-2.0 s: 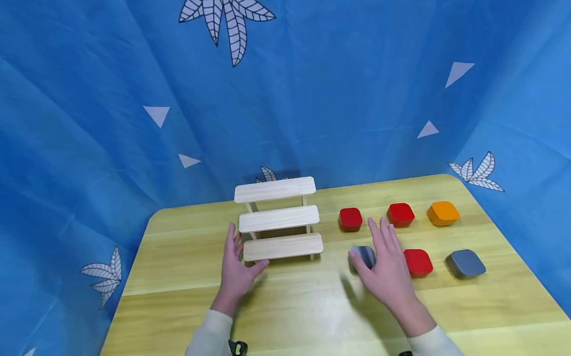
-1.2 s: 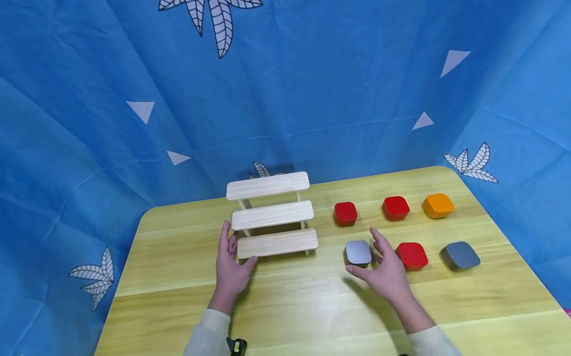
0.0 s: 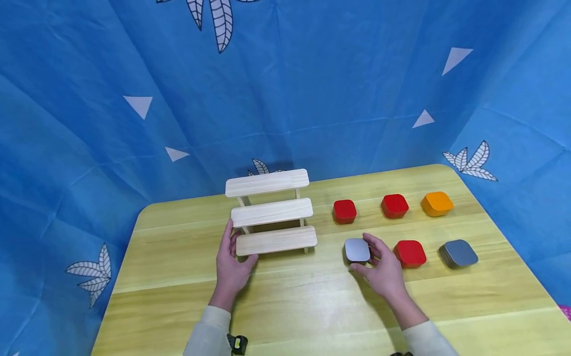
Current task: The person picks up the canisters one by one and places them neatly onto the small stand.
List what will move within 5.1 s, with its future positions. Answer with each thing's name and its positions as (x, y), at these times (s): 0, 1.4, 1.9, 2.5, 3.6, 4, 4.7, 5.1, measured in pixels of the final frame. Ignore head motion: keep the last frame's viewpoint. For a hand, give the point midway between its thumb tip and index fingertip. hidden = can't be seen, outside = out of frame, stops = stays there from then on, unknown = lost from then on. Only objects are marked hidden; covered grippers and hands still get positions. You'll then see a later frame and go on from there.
gray square tin canister: (357, 251) (338, 241) (329, 240) (311, 239) (283, 240) (275, 240) (259, 241) (254, 241)
right hand: (359, 249) (341, 241) (331, 241) (315, 240) (287, 241) (279, 240) (264, 240) (258, 240)

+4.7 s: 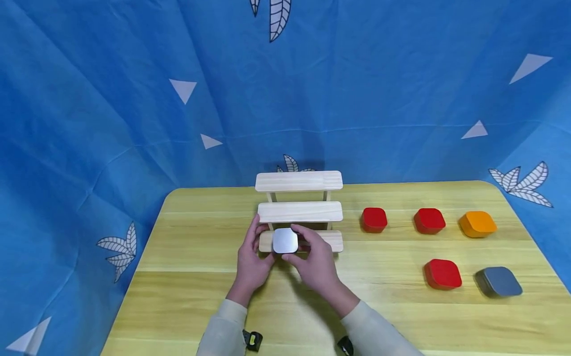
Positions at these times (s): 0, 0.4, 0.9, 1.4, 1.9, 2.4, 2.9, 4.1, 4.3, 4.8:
right hand: (290, 239) (284, 239) (279, 239) (279, 237) (284, 239) (292, 240) (302, 238) (331, 231) (334, 230) (348, 226)

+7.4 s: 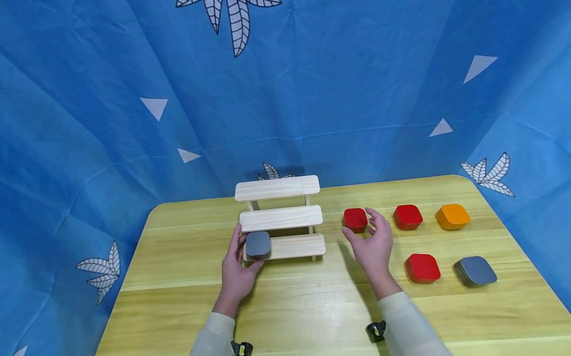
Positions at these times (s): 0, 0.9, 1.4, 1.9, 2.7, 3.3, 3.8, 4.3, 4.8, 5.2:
red square tin canister: (355, 220) (355, 220) (355, 220) (355, 219) (352, 219) (345, 220) (339, 230) (333, 238) (326, 239) (321, 239)
right hand: (356, 218) (355, 216) (356, 216) (355, 215) (353, 213) (346, 215) (341, 225) (334, 233) (328, 234) (323, 235)

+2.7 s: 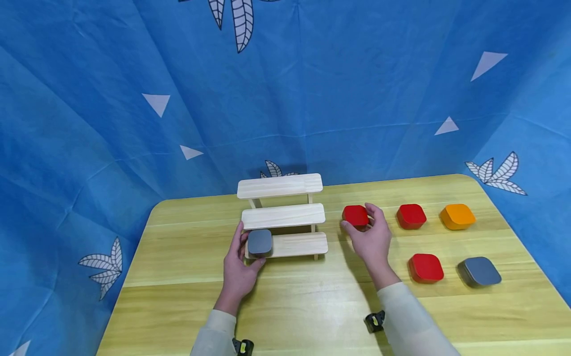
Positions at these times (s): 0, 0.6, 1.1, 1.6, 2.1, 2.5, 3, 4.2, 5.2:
red square tin canister: (355, 218) (347, 219) (342, 228) (335, 237) (328, 238) (324, 238) (319, 238) stops
right hand: (356, 212) (349, 214) (344, 224) (337, 232) (330, 233) (326, 234) (321, 234) (314, 233) (329, 236)

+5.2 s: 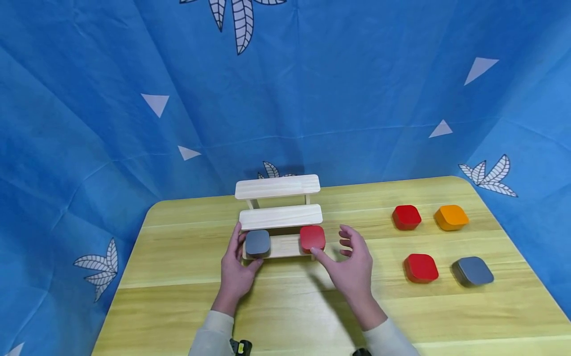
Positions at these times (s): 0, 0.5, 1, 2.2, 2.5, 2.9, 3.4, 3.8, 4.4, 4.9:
right hand: (327, 237) (336, 238) (353, 234) (384, 235) (393, 236) (400, 238) (412, 241) (421, 243) (425, 247) (424, 251)

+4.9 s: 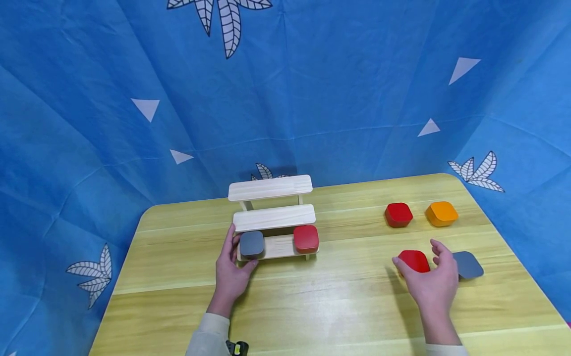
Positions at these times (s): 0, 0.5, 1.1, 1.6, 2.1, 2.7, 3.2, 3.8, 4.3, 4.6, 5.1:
red square tin canister: (414, 263) (414, 263) (413, 263) (413, 263) (411, 260) (400, 253) (388, 246) (373, 238) (355, 234) (347, 231) (330, 224)
right hand: (416, 248) (412, 251) (411, 255) (411, 255) (411, 252) (398, 244) (387, 236) (373, 229) (357, 226) (349, 223) (333, 218)

